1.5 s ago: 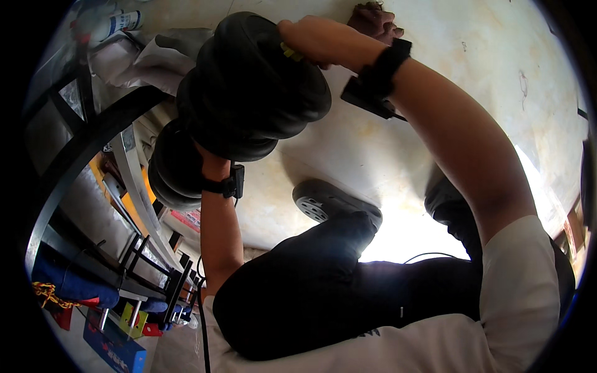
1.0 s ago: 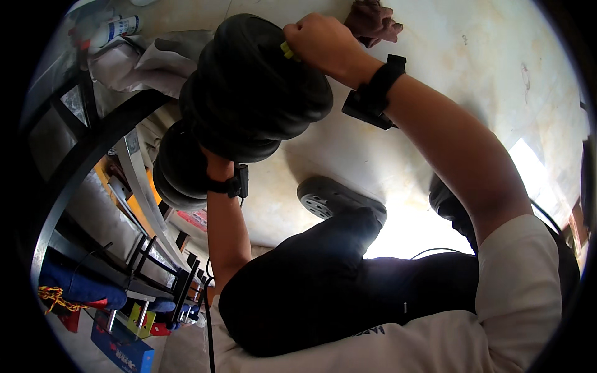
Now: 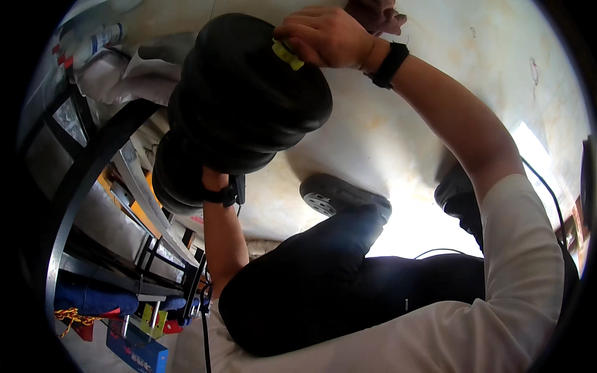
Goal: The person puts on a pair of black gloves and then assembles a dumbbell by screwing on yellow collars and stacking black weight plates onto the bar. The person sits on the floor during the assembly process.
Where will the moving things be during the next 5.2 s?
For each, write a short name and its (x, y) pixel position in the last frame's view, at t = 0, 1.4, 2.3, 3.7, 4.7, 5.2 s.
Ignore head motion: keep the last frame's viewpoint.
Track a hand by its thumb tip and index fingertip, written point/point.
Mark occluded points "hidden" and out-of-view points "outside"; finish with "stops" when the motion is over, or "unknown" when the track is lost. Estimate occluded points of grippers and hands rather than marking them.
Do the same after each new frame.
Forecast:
black dumbbell bar with stacked plates: (216, 138) hidden hidden hidden (224, 129) (224, 129)
yellow dumbbell collar: (295, 62) (335, 57) hidden outside stops
yellow dumbbell collar: (281, 51) (281, 44) (292, 33) outside stops
black weight plate: (266, 71) hidden hidden (231, 81) (263, 51) (340, 20)
black weight plate: (237, 107) hidden hidden hidden (256, 88) (256, 88)
right hand: (285, 46)/(277, 35) (320, 57)/(285, 42) (331, 44)/(296, 30) (237, 84)/(221, 36) (315, 58)/(305, 88) (398, 22)/(379, 33)

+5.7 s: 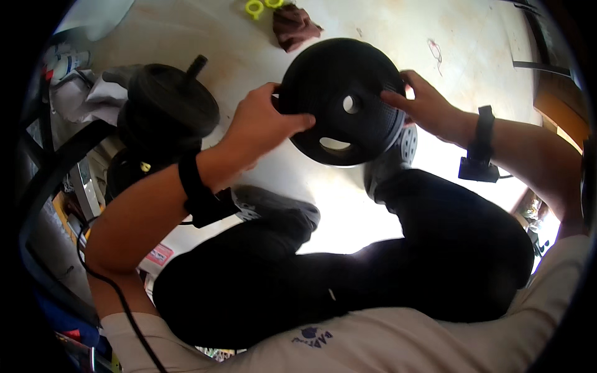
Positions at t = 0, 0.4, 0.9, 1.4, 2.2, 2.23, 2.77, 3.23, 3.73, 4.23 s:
black weight plate: (342, 102) (282, 114) (255, 79) (262, 63) (249, 75) (250, 75) (262, 71) (274, 65) (265, 70) (256, 74)
brown cloth: (295, 27) (295, 27) (297, 32) (269, 34) (263, 101) (257, 106) (275, 85) (293, 88) (286, 77) (275, 37)
left hand: (309, 123)/(294, 100) (267, 128)/(250, 112) (251, 74)/(225, 75) (246, 25)/(231, 26) (215, 57)/(207, 48) (215, 59)/(209, 49) (242, 54)/(226, 42) (263, 45)/(243, 32) (242, 52)/(230, 38) (223, 58)/(216, 45)
right hand: (382, 93)/(389, 83) (313, 88)/(315, 79) (294, 28)/(293, 24) (267, 41)/(268, 20) (262, 114)/(249, 82) (258, 113)/(246, 78) (274, 99)/(274, 52) (289, 95)/(285, 70) (279, 76)/(274, 65) (268, 35)/(265, 32)

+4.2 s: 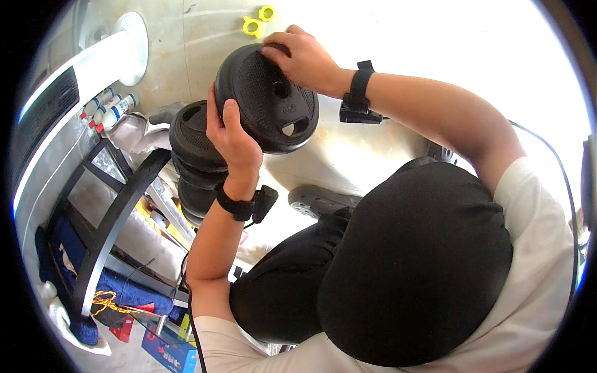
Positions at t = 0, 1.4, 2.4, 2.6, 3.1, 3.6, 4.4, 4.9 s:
black weight plate: (267, 98) (277, 120) (323, 68) (313, 82) (322, 24) (344, 15) (339, 7) (304, 51)
brown cloth: (276, 50) hidden (325, 4) hidden hidden hidden hidden hidden
left hand: (226, 101)/(222, 81) (295, 132)/(257, 95) (321, 116)/(294, 82) (317, 109)/(297, 76) (346, 51)/(304, 15) (339, 48)/(315, 35) (347, 37)/(324, 22) (341, 53)/(316, 32)
right hand: (266, 53)/(266, 47) (262, 78)/(252, 75) (329, 0)/(314, 1) (330, 51)/(317, 39) outside outside outside (321, 45)/(309, 23)

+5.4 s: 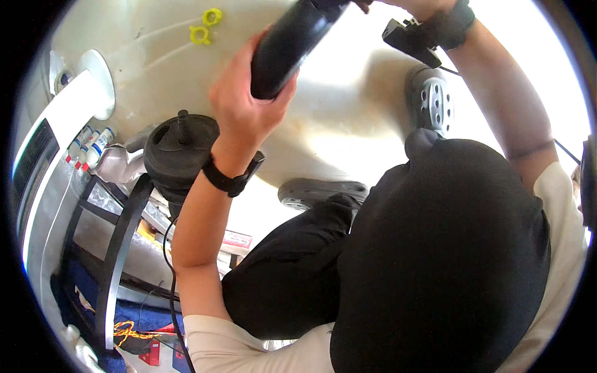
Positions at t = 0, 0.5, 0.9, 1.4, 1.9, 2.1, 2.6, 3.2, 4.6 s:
black weight plate: (297, 42) (286, 68) (291, 51) (296, 48) (294, 46) (292, 47) (295, 44) (294, 41) (322, 29)
brown cloth: hidden (282, 55) (299, 49) (252, 57) (300, 78) (295, 43) hidden hidden (254, 158)
left hand: (291, 72)/(272, 34) (261, 87)/(261, 61) (260, 81)/(254, 43) (236, 65)/(263, 50) (238, 65)/(261, 49) (236, 64)/(257, 50) (238, 65)/(256, 51) (231, 60)/(257, 45) (159, 136)/(151, 136)
right hand: outside (269, 47)/(247, 31) (298, 46)/(274, 20) (270, 66)/(245, 60) (315, 76)/(302, 64) (303, 41)/(289, 29) (281, 71)/(259, 67) (299, 101)/(280, 97) (214, 143)/(229, 156)

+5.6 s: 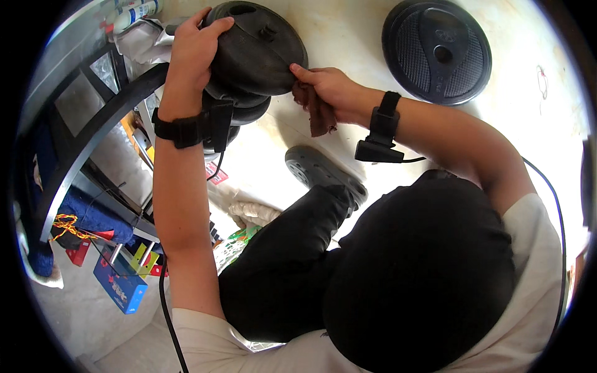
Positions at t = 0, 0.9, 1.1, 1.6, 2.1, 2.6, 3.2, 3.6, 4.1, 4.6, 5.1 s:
black weight plate: (256, 49) (266, 44) (274, 43) (318, 24) (418, 54) (437, 67) stops
brown cloth: (315, 107) (321, 103) (332, 104) (369, 102) (464, 142) (488, 142) (398, 90) (438, 71) (447, 55) (435, 41) (463, 30)
left hand: (230, 16)/(221, 8) (242, 10)/outside (245, 11)/outside outside (371, 56)/(365, 15) (382, 73)/(380, 47) (378, 82)/(395, 24) stops
right hand: (293, 64)/(295, 86) (299, 54)/(297, 82) (307, 52)/(309, 82) (352, 41)/(347, 75) (452, 92)/(455, 90) (482, 96)/(484, 103) (410, 102)/(400, 77) (452, 95)/(441, 68) (456, 82)/(440, 50) (439, 58)/(436, 40) (465, 44)/(455, 21)

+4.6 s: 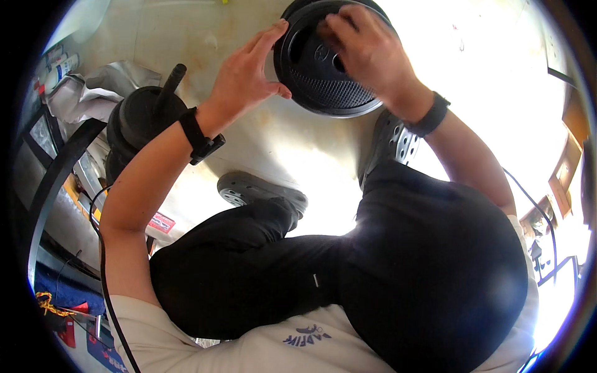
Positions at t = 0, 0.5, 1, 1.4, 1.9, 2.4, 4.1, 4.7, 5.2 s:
black weight plate: (334, 58) (334, 58) (334, 58) (334, 58) (334, 58) (334, 58) (346, 79) (346, 55) (343, 33)
brown cloth: (330, 32) (357, 12) (288, 39) (399, 64) (284, 91) (410, 62) (402, 71) (415, 53) (357, 4)
left hand: (286, 92)/(288, 24) (288, 91)/(287, 26) (286, 94)/(276, 19) (287, 95)/(281, 23) (268, 78)/(283, 23) (247, 49)/(271, 7) (320, 125)/(314, 89) (324, 98)/(306, 107) (285, 63)/(288, 58)
right hand: (337, 46)/(330, 31) (361, 25)/(348, 6) (304, 67)/(283, 51) (397, 80)/(386, 54) (307, 109)/(288, 101) (402, 60)/(399, 42) (414, 50)/(399, 49) (423, 31)/(412, 31) (365, 16)/outside

